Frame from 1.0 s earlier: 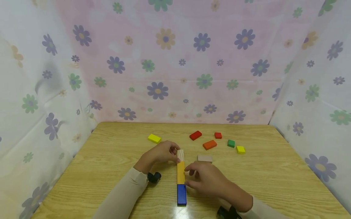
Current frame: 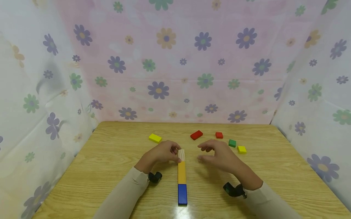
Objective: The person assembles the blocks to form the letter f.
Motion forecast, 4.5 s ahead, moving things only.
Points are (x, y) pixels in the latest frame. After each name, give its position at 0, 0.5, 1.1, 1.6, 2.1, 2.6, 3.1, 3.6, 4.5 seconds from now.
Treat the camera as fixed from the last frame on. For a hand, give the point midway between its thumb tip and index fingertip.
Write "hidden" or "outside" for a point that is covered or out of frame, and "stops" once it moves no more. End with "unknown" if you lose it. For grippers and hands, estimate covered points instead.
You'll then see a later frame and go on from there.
plain tan wooden rectangular block: (205, 159) (205, 159) (205, 159) (205, 159) (205, 159) (204, 155) (202, 151) (201, 146) (194, 149)
right hand: (200, 154) (207, 153) (210, 156) (212, 159) (212, 159) (211, 157) (209, 152) (208, 147) (200, 151)

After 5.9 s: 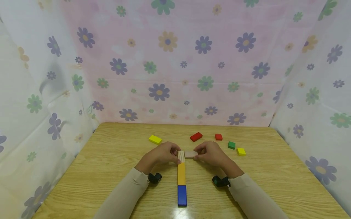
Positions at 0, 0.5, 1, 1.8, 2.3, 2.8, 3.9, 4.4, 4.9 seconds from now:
left hand: (184, 158) (184, 158) (184, 158) (184, 158) (184, 158) (184, 158) (185, 156) (180, 148) (167, 141)

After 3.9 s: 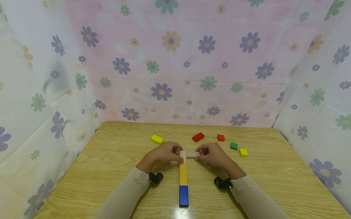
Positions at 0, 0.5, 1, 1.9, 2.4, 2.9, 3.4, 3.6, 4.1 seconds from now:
left hand: (187, 156) (182, 148) (169, 141) (159, 139) (160, 139) (160, 139) stops

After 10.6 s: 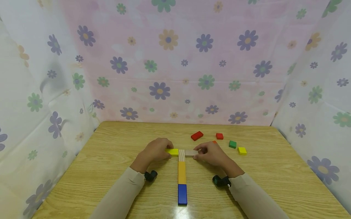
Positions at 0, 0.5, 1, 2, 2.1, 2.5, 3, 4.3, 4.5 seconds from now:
right hand: (197, 155) (197, 156) (197, 155) (200, 147) (200, 145) (200, 139) (201, 136) (202, 138) (202, 138)

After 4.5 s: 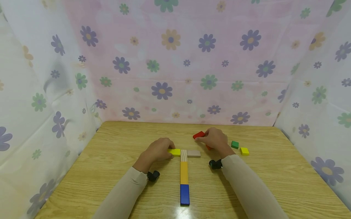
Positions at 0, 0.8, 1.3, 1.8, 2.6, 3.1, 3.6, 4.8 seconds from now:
long red rectangular block: (199, 136) (197, 135) (192, 138) (189, 141) (185, 143) stops
right hand: (204, 138) (202, 138) (197, 139) (194, 141) (190, 144) stops

